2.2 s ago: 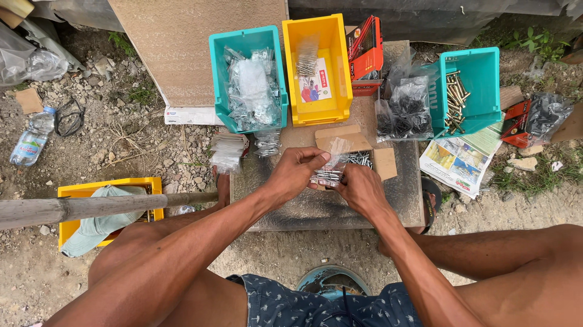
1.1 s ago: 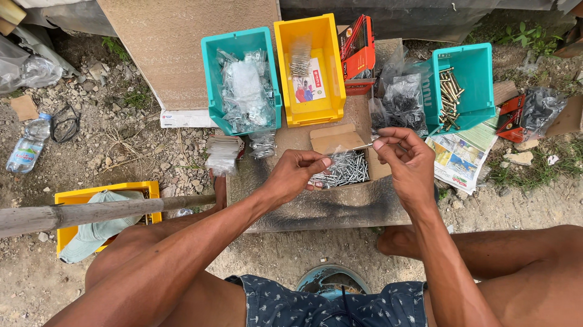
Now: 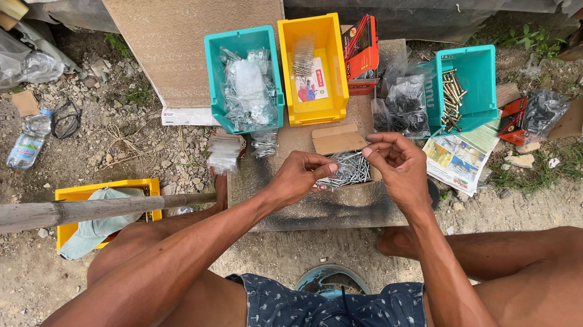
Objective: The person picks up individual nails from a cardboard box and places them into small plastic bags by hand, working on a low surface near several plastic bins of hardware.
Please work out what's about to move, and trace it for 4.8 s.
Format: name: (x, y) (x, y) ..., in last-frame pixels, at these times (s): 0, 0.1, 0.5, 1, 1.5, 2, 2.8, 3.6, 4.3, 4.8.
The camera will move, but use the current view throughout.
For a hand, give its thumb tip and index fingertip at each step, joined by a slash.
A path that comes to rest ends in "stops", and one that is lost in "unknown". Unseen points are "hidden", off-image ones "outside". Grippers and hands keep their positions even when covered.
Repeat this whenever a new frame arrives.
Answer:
small clear plastic bag of nails: (333, 172) (334, 173) (335, 173) (336, 170) (337, 168) (339, 165) (341, 167) (334, 161) stops
left hand: (337, 167)/(340, 162) (339, 169)/(341, 166) (338, 169)/(340, 169) (338, 167)/(340, 168) (339, 178)/(338, 174) (341, 180)/(341, 170) (339, 173)/(338, 168) (328, 158)/(332, 152) stops
right hand: (363, 151)/(370, 138) (358, 153)/(364, 139) (353, 155)/(355, 142) (349, 171)/(354, 141) (347, 169)/(352, 145) (345, 170)/(349, 144) (353, 165)/(359, 142) (334, 182)/(348, 187) (338, 181)/(340, 182) (350, 176)/(348, 170)

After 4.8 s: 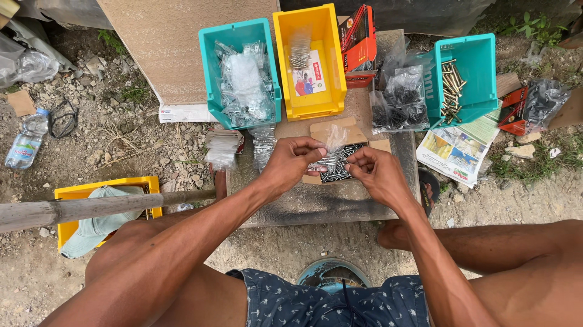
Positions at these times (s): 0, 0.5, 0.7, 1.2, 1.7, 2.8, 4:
small clear plastic bag of nails: (328, 153) (328, 159) (328, 158) (331, 159) (331, 160) (337, 164) (340, 164)
silver nail: (344, 163) (362, 144) (364, 141) (359, 147) (364, 144) (359, 147) (367, 143)
left hand: (328, 151)/(329, 146) (328, 158)/(328, 151) (329, 161)/(330, 154) (332, 163)/(331, 156) (330, 164)/(330, 157) (337, 169)/(338, 162) (342, 167)/(342, 157)
right hand: (348, 168)/(347, 162) (373, 144)/(374, 139) (377, 143)/(378, 138) (366, 146)/(368, 140) (373, 143)/(375, 137) (364, 146)/(365, 139) (373, 148)/(373, 139)

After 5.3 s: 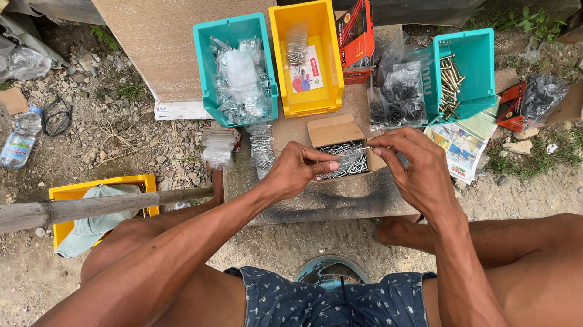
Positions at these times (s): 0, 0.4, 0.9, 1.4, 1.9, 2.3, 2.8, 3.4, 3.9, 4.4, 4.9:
left hand: (339, 167)/(341, 156) (339, 167)/(339, 155) (340, 171)/(341, 161) (342, 164)/(344, 152) (341, 156)/(339, 154) (339, 175)/(338, 157) (341, 171)/(338, 155) (345, 176)/(342, 154) (348, 184)/(351, 162) (351, 181)/(349, 155) (352, 182)/(351, 160)
right hand: (374, 147)/(368, 144) (373, 146)/(368, 144) (368, 152)/(358, 151) (357, 165)/(357, 148) (350, 157)/(354, 149) (347, 160)/(352, 150) (343, 165)/(347, 152) (355, 152)/(360, 142) (363, 153)/(366, 144) (359, 150)/(363, 132) (353, 163)/(361, 135)

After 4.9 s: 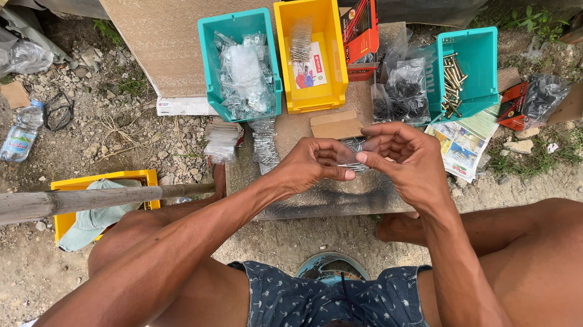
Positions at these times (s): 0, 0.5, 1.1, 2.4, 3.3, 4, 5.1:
small clear plastic bag of nails: (352, 157) (352, 157) (337, 150) (327, 153) (331, 154) (336, 155) (330, 154)
left hand: (356, 177)/(355, 155) (358, 174)/(358, 161) (345, 151)/(346, 132) (334, 166)/(338, 149) (339, 167)/(344, 149) (342, 171)/(343, 142) (333, 171)/(341, 145)
right hand: (357, 158)/(366, 130) (359, 154)/(367, 129) (356, 155)/(353, 149) (372, 135)/(364, 133) (371, 134)/(367, 122) (342, 174)/(347, 168) (382, 122)/(381, 120)

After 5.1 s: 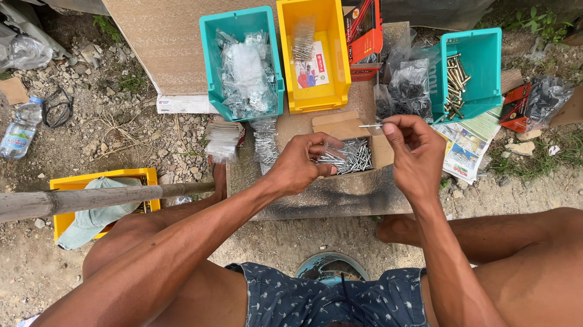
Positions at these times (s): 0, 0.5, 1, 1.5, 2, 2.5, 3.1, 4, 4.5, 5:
small clear plastic bag of nails: (332, 154) (335, 155) (334, 157) (336, 159) (343, 157) (351, 154) (350, 153) (332, 144) (329, 146) (324, 149)
silver nail: (371, 126) (348, 135) hidden hidden hidden hidden hidden hidden hidden hidden
left hand: (335, 172)/(343, 145) (338, 174)/(347, 148) (339, 173)/(347, 149) (341, 173)/(346, 150) (340, 172)/(344, 147) (349, 168)/(346, 154) (347, 168)/(346, 151) (338, 151)/(334, 132) (340, 162)/(336, 135) (334, 163)/(336, 137)
right hand: (386, 123)/(385, 121) (362, 132)/(363, 130) (382, 124)/(376, 121) (340, 151)/(345, 144) (351, 152)/(349, 155) (355, 147)/(361, 129) (352, 155)/(355, 138) (352, 170)/(354, 167) (358, 167)/(360, 161) (360, 171)/(365, 173)

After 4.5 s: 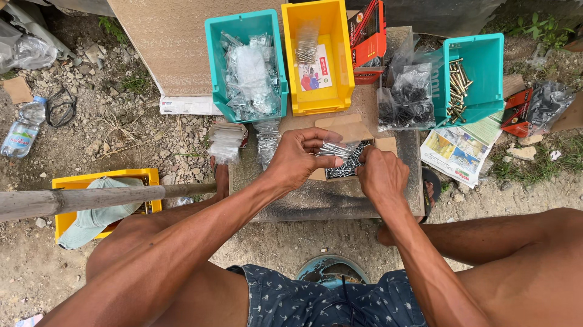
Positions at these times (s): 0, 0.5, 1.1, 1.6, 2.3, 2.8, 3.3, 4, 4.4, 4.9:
small clear plastic bag of nails: (333, 148) (329, 152) (330, 151) (328, 153) (338, 157) (343, 153) (348, 148) (341, 143) stops
silver nail: hidden hidden hidden (380, 136) (356, 142) hidden hidden hidden hidden hidden
left hand: (344, 164)/(341, 137) (338, 165)/(340, 139) (336, 164)/(340, 141) (335, 166)/(339, 144) (341, 171)/(346, 148) (353, 163)/(352, 145) (347, 150)/(346, 143) (338, 136)/(345, 133) (336, 160)/(346, 132) (337, 158)/(342, 134)
right hand: (361, 170)/(363, 164) (364, 173)/(368, 176) (369, 165)/(372, 169) (403, 128)/(398, 131) (364, 139)/(364, 146) (351, 154)/(356, 135) (363, 137)/(365, 126) (359, 163)/(358, 156) (362, 164)/(360, 160) (364, 170)/(359, 168)

